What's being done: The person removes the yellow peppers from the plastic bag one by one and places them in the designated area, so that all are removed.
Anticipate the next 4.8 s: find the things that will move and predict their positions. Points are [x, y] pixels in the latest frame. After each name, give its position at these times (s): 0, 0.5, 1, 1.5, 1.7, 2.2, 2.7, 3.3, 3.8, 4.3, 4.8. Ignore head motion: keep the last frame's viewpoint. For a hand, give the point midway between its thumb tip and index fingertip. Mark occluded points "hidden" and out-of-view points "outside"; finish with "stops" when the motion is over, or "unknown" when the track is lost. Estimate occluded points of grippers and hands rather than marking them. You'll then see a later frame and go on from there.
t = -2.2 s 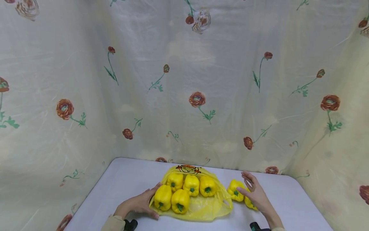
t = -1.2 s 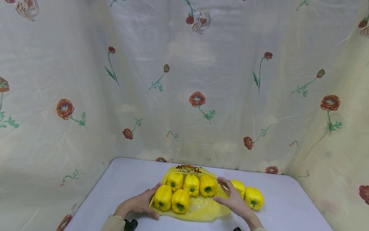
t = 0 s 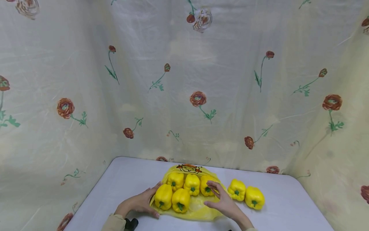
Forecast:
right hand: [208, 185] [203, 185] [197, 185] [190, 187] [189, 187] [187, 189] [186, 192] stops

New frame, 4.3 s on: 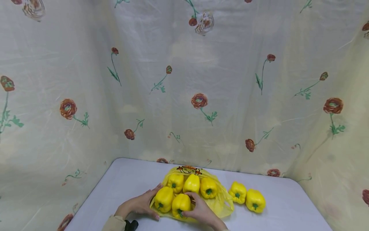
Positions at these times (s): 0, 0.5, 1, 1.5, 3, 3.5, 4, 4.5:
yellow bell pepper: [181, 206] [182, 206] [183, 205] [186, 203] [203, 190] [218, 185] [231, 182] [245, 181]
right hand: [187, 197] [188, 196] [188, 195] [191, 193] [207, 182] [220, 177] [234, 174] [248, 174]

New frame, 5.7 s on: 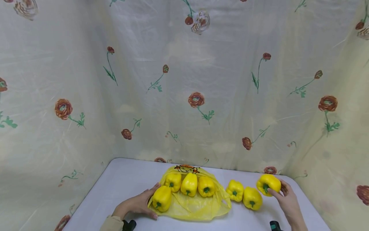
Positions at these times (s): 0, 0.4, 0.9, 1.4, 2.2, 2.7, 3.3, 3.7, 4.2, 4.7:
yellow bell pepper: [269, 185] [273, 189] [276, 193] [276, 196] [273, 200] [270, 202] stops
right hand: [272, 178] [276, 181] [280, 185] [279, 188] [275, 192] [272, 193] [272, 193] [272, 193] [276, 194] [280, 192]

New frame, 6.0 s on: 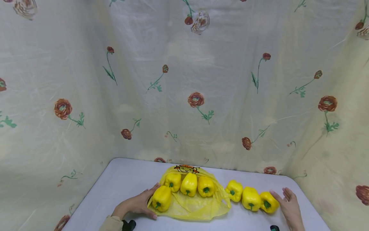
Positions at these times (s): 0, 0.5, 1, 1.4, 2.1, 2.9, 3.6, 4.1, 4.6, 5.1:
right hand: [279, 184] [271, 179] [259, 174] [253, 172] [225, 173] [200, 182] [192, 184] [182, 185] [176, 186] [172, 190]

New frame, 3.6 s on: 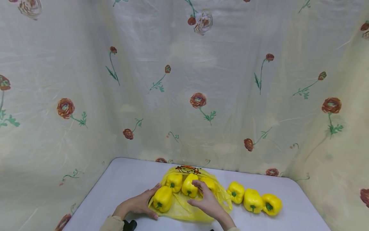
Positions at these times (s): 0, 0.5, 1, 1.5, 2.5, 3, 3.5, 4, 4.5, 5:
yellow bell pepper: [163, 199] [163, 199] [163, 199] [163, 199] [163, 200] [164, 200] [166, 200] [167, 198] [169, 195] [173, 192]
right hand: [193, 185] [184, 185] [177, 187] [173, 191] [172, 192] [172, 192] [174, 192] [176, 189] [177, 187] [180, 185]

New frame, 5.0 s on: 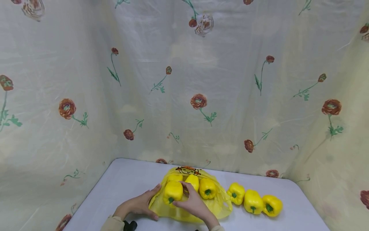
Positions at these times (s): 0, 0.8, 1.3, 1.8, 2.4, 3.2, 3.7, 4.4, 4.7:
yellow bell pepper: [173, 192] [187, 186] [200, 181] [220, 177] [239, 178] [269, 187] [281, 195] [289, 201] [294, 204]
right hand: [181, 185] [194, 179] [205, 175] [225, 172] [243, 174] [272, 183] [284, 189] [291, 196] [295, 200]

